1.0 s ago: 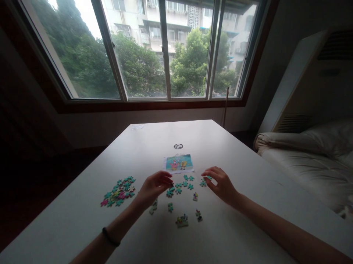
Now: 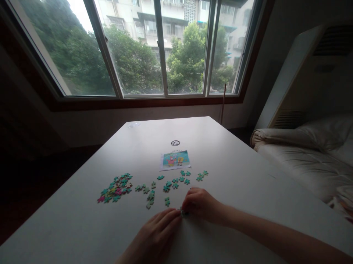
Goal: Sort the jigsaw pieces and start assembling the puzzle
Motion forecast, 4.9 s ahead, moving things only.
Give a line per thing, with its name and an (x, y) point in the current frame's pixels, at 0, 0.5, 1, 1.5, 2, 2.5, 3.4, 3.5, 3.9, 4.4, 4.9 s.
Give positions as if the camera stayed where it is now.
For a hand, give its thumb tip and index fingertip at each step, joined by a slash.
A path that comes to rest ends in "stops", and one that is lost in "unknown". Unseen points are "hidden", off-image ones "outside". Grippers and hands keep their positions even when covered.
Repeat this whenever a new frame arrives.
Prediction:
right hand: (186, 209)/(183, 213) (186, 208)/(183, 214) (196, 216)/(192, 206) (195, 214)/(193, 206) (190, 216)/(188, 205) (188, 217)/(190, 210) (188, 217)/(188, 209) (188, 216)/(187, 210) (188, 212)/(187, 207) (192, 210)/(189, 210) (192, 211)/(189, 210)

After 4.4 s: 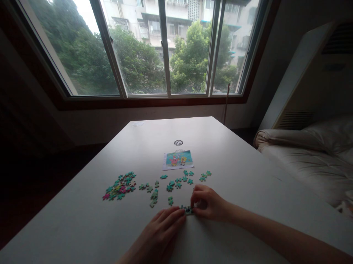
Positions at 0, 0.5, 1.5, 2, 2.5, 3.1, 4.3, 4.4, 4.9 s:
left hand: (172, 232)/(190, 221) (173, 231)/(190, 221) (173, 235)/(189, 231) (174, 237)/(191, 221) (179, 245)/(166, 255) (143, 190)/(145, 179) (139, 186)/(141, 184) (138, 186)/(139, 188) (127, 186)/(136, 174)
right hand: (196, 210)/(193, 209) (196, 210)/(193, 209) (197, 210)/(194, 209) (196, 211)/(193, 209) (194, 200)/(207, 203) (192, 202)/(205, 205) stops

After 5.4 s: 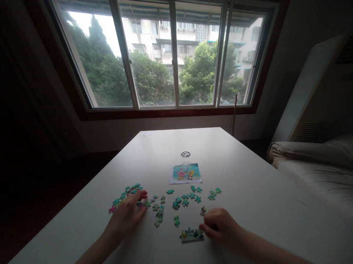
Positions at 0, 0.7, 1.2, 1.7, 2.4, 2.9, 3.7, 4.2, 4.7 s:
pink and yellow jigsaw piece: (203, 210) (203, 210) (203, 210) (203, 210) (203, 210) (204, 209) (197, 230) (196, 236) (197, 239)
light green jigsaw piece: (147, 205) (143, 216) stops
teal green jigsaw piece: (176, 221) (176, 221) (176, 221) (177, 219) (174, 213) stops
left hand: (144, 205)/(147, 197) (138, 217)/(141, 216) (154, 230)/(161, 225) (165, 233)/(179, 226) (163, 235)/(178, 230) (174, 254)/(192, 252) outside/(204, 259) outside/(198, 242) outside/(201, 246)
right hand: (202, 227)/(215, 232) (202, 227)/(216, 232) (202, 227)/(216, 233) (203, 229)/(216, 236) (206, 214)/(204, 206) (207, 214)/(203, 209) (198, 229)/(196, 229) (203, 247)/(206, 250) (201, 248)/(206, 251)

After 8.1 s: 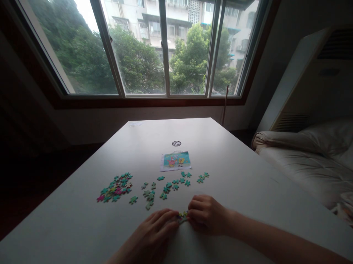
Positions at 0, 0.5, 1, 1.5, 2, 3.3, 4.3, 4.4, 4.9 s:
joined strip of jigsaw pieces: (184, 217) (183, 217) (185, 215) (186, 216) (186, 215) (185, 216) (191, 214) stops
left hand: (166, 233)/(183, 226) (164, 235)/(183, 226) (169, 227)/(181, 211) (179, 218)/(181, 226) (179, 217)/(183, 223) (183, 216)/(186, 224) (180, 223)/(185, 228) (180, 222)/(184, 229) (185, 232)/(193, 230)
right hand: (190, 220)/(192, 222) (191, 219)/(191, 222) (193, 220)/(185, 214) (191, 220)/(187, 217) (190, 220)/(188, 218) (190, 221)/(188, 219) (197, 186)/(196, 196) (198, 184)/(197, 198) (197, 184)/(198, 200)

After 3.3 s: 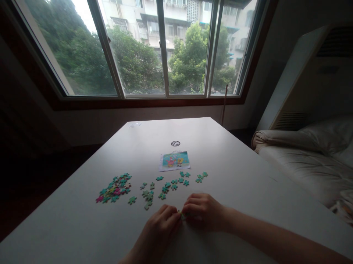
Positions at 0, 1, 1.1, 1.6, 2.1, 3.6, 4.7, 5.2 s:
joined strip of jigsaw pieces: (183, 216) (188, 213) (189, 213) (189, 213) (184, 213) (185, 213) (181, 227) (181, 227)
dark green jigsaw edge piece: hidden (198, 209) (198, 209) (198, 210) (193, 210) (193, 210) (193, 225) (193, 225)
left hand: (180, 216)/(183, 223) (177, 223)/(182, 228) (177, 222)/(182, 229) (182, 231)/(190, 229) (180, 224)/(184, 230) (175, 221)/(188, 203) unknown
right hand: (188, 220)/(185, 218) (195, 186)/(193, 196) (195, 184)/(195, 198) (194, 184)/(196, 200) (198, 178)/(197, 194) (197, 177)/(197, 193) (202, 178)/(200, 173) (203, 173)/(201, 173)

